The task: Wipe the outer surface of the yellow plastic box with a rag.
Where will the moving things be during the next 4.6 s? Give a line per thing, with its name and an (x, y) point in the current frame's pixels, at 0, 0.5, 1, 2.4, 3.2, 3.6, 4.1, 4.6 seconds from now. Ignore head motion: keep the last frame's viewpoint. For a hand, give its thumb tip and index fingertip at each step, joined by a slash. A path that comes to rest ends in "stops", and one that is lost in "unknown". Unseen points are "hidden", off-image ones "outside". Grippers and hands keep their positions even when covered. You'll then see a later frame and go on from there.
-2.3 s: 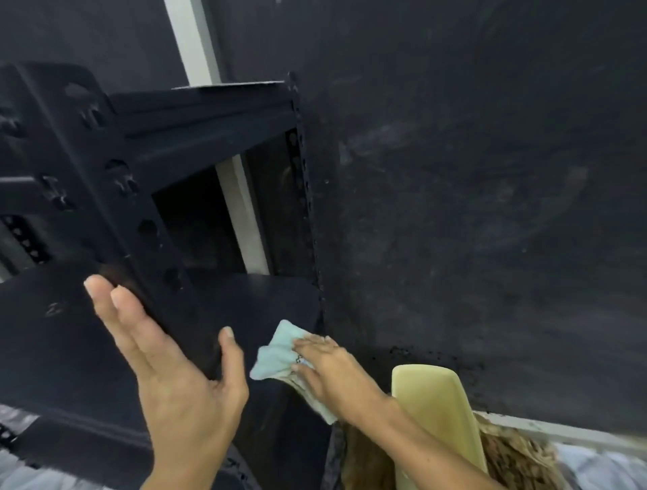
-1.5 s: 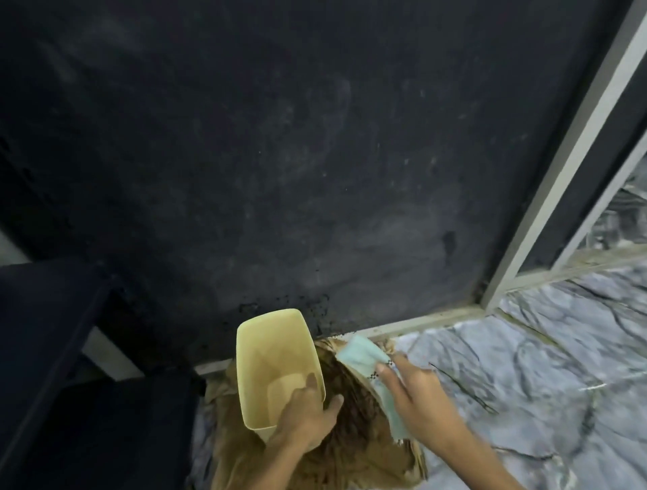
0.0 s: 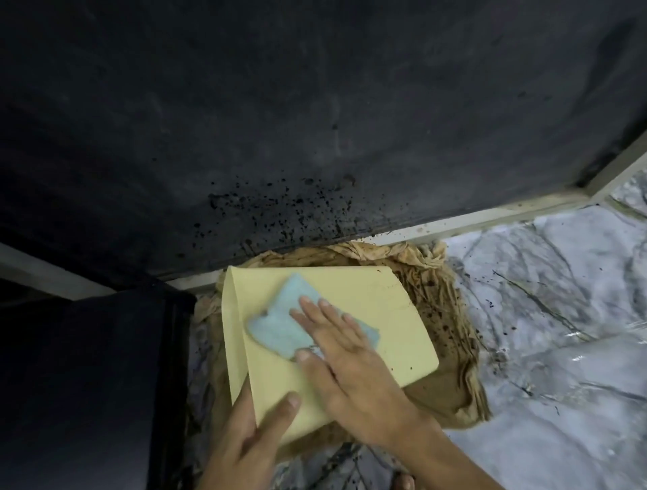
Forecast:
light blue rag: (296, 321) (295, 320) (319, 311) (310, 320) (398, 288) (337, 286) (284, 316) (305, 309)
yellow plastic box: (323, 343) (322, 346) (320, 348) (333, 335) (322, 311) (316, 325) (316, 333) (315, 338)
right hand: (301, 353)/(293, 306) (293, 342)/(280, 299) (291, 335)/(299, 279) (299, 325)/(292, 282) (400, 293)/(399, 252) (315, 291)/(309, 255) (269, 324)/(253, 282) (289, 310)/(289, 268)

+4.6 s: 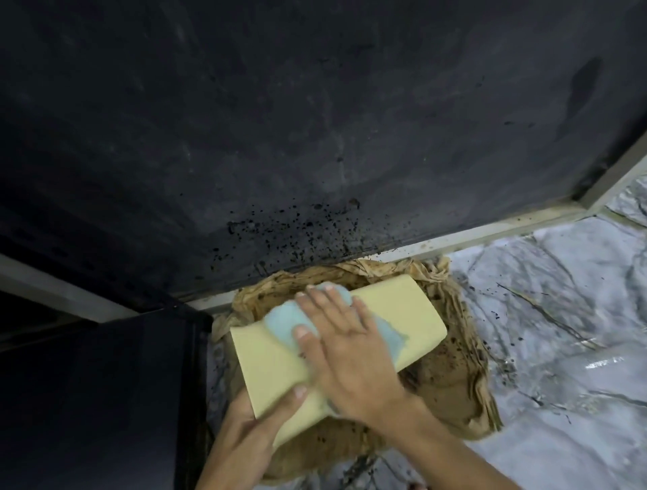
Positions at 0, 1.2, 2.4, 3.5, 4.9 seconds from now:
light blue rag: (318, 325) (402, 315) (406, 363) (392, 302) (360, 330)
yellow plastic box: (329, 352) (324, 366) (355, 369) (345, 366) (353, 373)
left hand: (316, 389)/(303, 365) (300, 373)/(281, 356) (312, 359)/(290, 336) (341, 417)/(300, 346) (341, 436)/(306, 352)
right hand: (305, 326)/(302, 288) (409, 312)/(410, 282) (399, 371)/(388, 339) (384, 296)/(392, 278) (352, 339)/(348, 302)

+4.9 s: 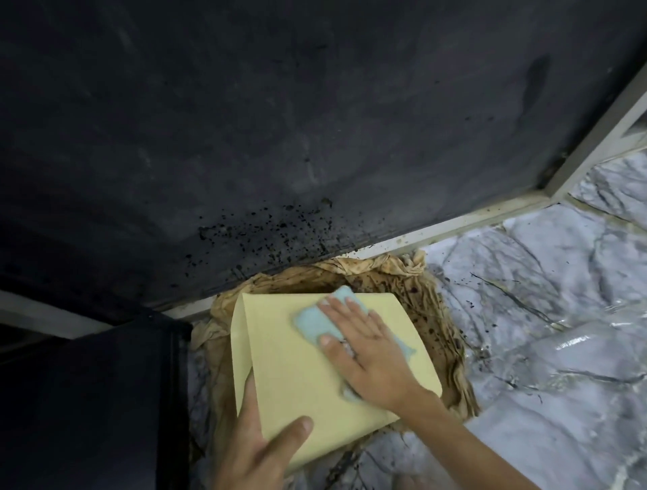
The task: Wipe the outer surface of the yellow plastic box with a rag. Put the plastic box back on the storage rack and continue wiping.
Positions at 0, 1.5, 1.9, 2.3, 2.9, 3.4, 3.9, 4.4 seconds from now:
light blue rag: (336, 328) (286, 337) (285, 330) (394, 315) (405, 265) (383, 288) (313, 288) hidden
yellow plastic box: (326, 372) (306, 357) (305, 358) (298, 364) (266, 311) (273, 307) hidden hidden
left hand: (317, 435)/(281, 354) (281, 383)/(265, 330) (274, 380)/(258, 328) (264, 387)/(257, 343) (284, 368)/(334, 317) (275, 378)/(326, 342) unknown
right hand: (327, 337)/(323, 301) (272, 327)/(261, 293) (261, 321)/(255, 290) (391, 296)/(382, 295) (407, 263)/(400, 240) (387, 290)/(378, 265) (323, 312)/(306, 243) unknown

